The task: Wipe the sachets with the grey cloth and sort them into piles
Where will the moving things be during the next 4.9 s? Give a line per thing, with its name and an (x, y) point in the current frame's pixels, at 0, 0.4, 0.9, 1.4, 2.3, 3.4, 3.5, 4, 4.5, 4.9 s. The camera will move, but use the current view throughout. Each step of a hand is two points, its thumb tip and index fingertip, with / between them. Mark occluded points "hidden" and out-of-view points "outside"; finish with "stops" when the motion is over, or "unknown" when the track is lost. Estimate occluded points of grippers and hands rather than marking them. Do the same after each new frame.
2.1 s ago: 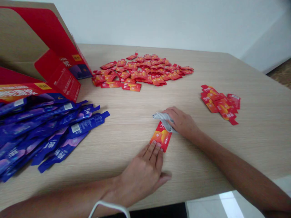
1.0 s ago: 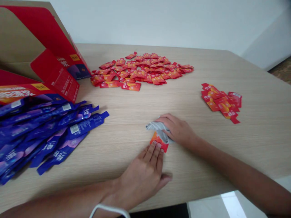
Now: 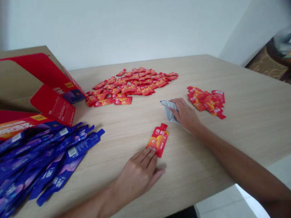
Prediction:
grey cloth: (170, 110) (186, 99) (175, 114) (180, 133) (176, 119) (162, 140) (163, 133) (160, 143) (164, 151) (163, 171)
red and orange sachet: (158, 141) (169, 128) (186, 117) (203, 105) stops
red and orange sachet: (123, 101) (123, 101) (123, 101) (123, 101) (166, 153) (166, 158) (166, 157) (164, 160) (163, 160) (158, 153)
left hand: (163, 173)/(159, 157) (175, 153)/(176, 142) unknown
right hand: (172, 109)/(169, 103) (189, 98)/(187, 88) (177, 113)/(171, 101) (182, 131)/(177, 118) (178, 117)/(176, 108) (161, 138)/(156, 133) (164, 130)/(159, 124) (163, 140)/(157, 135) (167, 149)/(159, 143) (172, 165)/(161, 160)

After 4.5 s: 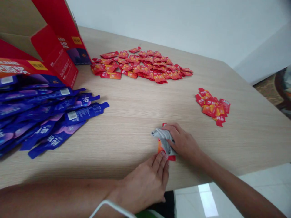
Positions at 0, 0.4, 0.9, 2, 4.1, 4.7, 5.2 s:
grey cloth: (165, 139) (161, 156) (168, 148) (166, 126) (182, 129) (176, 125) (182, 119)
red and orange sachet: (166, 147) (165, 139) (163, 142) (167, 146) (201, 112) stops
red and orange sachet: (111, 75) (111, 75) (111, 75) (111, 75) (111, 75) (110, 76) (125, 89)
left hand: (167, 199)/(168, 163) (166, 187)/(164, 168) (163, 180)/(166, 166) (164, 181)/(169, 164) unknown
right hand: (167, 138)/(162, 131) (171, 153)/(162, 146) (171, 145)/(165, 135) (169, 125)/(165, 117) (185, 127)/(185, 116) (177, 123)/(176, 114) (183, 117)/(183, 109)

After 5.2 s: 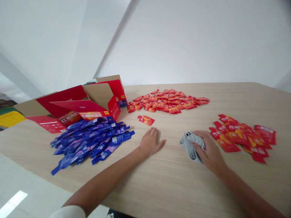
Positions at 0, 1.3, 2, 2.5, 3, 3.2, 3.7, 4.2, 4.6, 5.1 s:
grey cloth: (193, 145) (192, 142) (173, 176) (166, 181) (166, 181) (178, 153) (177, 157) (174, 161) (167, 175) (170, 172)
red and orange sachet: (146, 121) (178, 177) (170, 177) (175, 168) (175, 168) (173, 170) (172, 171) (172, 171) (173, 167) (173, 167)
left hand: (164, 140)/(158, 131) (169, 209)/(179, 205) outside/(177, 199) outside/(174, 199) outside/(174, 199) outside/(177, 192) outside/(177, 192) outside/(177, 192) outside/(176, 194) outside/(175, 195)
right hand: (193, 143)/(192, 136) (191, 140)/(190, 134) (175, 171)/(170, 166) (174, 173)/(166, 168) (175, 171)/(166, 164) (179, 155)/(174, 148) (178, 157)/(173, 150) (176, 160)/(171, 152) (173, 167)/(166, 160) (175, 165)/(168, 157)

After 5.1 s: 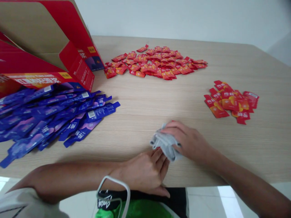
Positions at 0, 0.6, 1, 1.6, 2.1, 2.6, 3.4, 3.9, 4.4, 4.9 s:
grey cloth: (165, 144) (161, 143) (173, 119) (168, 125) (193, 102) (193, 104) (189, 106) (164, 131) (172, 118) (183, 107)
red and orange sachet: (168, 138) (168, 137) (170, 138) (169, 139) (178, 138) (168, 138) (182, 125) (178, 117) (171, 126) (172, 123)
left hand: (172, 198)/(168, 161) (173, 197)/(167, 161) (173, 196)/(169, 158) (174, 198)/(170, 157) (171, 146)/(172, 137) (181, 132)/(177, 120) (166, 156)/(171, 141) (172, 161)/(170, 144) (173, 164)/(169, 144) (173, 164)/(169, 144)
right hand: (170, 137)/(162, 129) (169, 136)/(161, 130) (176, 119)/(171, 112) (172, 123)/(167, 118) (195, 98)/(195, 93) (196, 100)/(195, 94) (191, 102)/(190, 97) (167, 126)/(162, 120) (175, 116)/(171, 108) (184, 106)/(181, 99)

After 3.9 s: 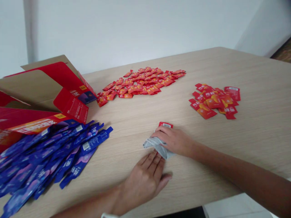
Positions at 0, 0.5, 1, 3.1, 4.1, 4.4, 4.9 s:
grey cloth: (158, 146) (162, 131) (170, 118) (176, 128) (174, 124) (174, 121) (178, 114)
red and orange sachet: (164, 130) (162, 141) (163, 137) (189, 101) stops
red and orange sachet: (126, 96) (126, 96) (126, 96) (126, 96) (126, 98) (130, 110) (155, 165)
right hand: (160, 140)/(154, 135) (164, 128)/(158, 122) (170, 117)/(166, 111) (177, 124)/(172, 115) (174, 119)/(171, 113) (174, 117)/(172, 111) (178, 111)/(176, 105)

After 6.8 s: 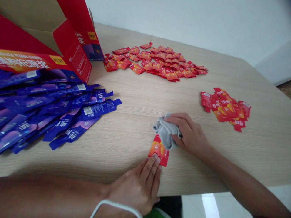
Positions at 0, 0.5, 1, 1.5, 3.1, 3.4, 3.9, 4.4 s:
grey cloth: (166, 131) (172, 122) (166, 122) (157, 141) hidden (192, 129) (189, 137) (165, 137)
red and orange sachet: (159, 150) (161, 148) (161, 146) (160, 150) (225, 102) stops
left hand: (163, 198)/(160, 170) (163, 196)/(161, 169) (163, 196)/(161, 170) (163, 197)/(161, 171) (220, 129)/(216, 121) (221, 122)/(218, 117) (176, 95)/(176, 86) (160, 74)/(157, 66)
right hand: (169, 132)/(163, 122) (175, 122)/(170, 112) (170, 124)/(164, 117) (162, 137)/(154, 133) unknown

